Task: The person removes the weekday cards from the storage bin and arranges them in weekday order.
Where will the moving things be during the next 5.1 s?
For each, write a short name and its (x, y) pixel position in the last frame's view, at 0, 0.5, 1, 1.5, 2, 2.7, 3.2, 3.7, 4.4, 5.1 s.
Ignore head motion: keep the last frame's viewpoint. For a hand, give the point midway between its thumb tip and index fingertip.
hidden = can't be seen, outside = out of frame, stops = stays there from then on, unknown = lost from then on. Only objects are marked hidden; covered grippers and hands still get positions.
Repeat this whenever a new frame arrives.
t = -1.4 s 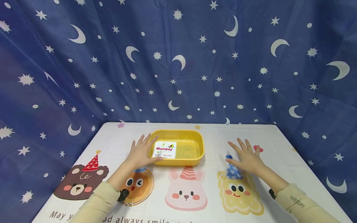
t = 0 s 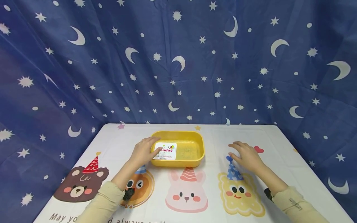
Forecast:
left hand: (161, 143) (160, 145) (154, 144) (146, 142) (144, 141) (148, 143) stops
right hand: (229, 149) (223, 146) (212, 144) (202, 146) (193, 145) (181, 144) (178, 142) (175, 145) stops

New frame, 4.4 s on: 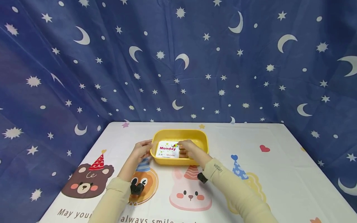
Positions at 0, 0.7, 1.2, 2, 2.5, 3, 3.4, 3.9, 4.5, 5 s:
Monday card: (168, 149) (166, 149) (166, 148) (166, 147) (168, 146) (173, 143) (174, 141) (182, 141) (194, 140) (210, 141)
right hand: (178, 144) (177, 144) (175, 146) (175, 145) (178, 145) (181, 142) (183, 139) (192, 139) (205, 139) (220, 139)

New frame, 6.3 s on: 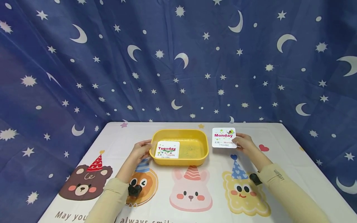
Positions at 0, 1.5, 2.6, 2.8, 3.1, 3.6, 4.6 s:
Monday card: (224, 138) (217, 140) stops
right hand: (232, 138) (224, 140) unknown

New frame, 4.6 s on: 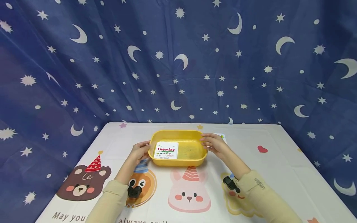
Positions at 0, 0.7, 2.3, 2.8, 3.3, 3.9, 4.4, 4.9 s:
right hand: (201, 137) (186, 142) (177, 148) stops

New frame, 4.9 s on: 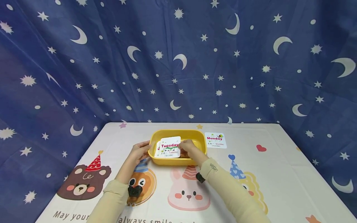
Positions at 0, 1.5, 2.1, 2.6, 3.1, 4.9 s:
Tuesday card: hidden (186, 145) (209, 149) (223, 151) (236, 150) (238, 140)

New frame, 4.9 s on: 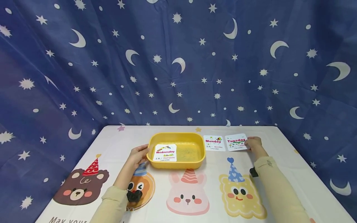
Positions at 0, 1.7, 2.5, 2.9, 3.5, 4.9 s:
right hand: (245, 142) (246, 143) (244, 136) (234, 135) (213, 138) (178, 149)

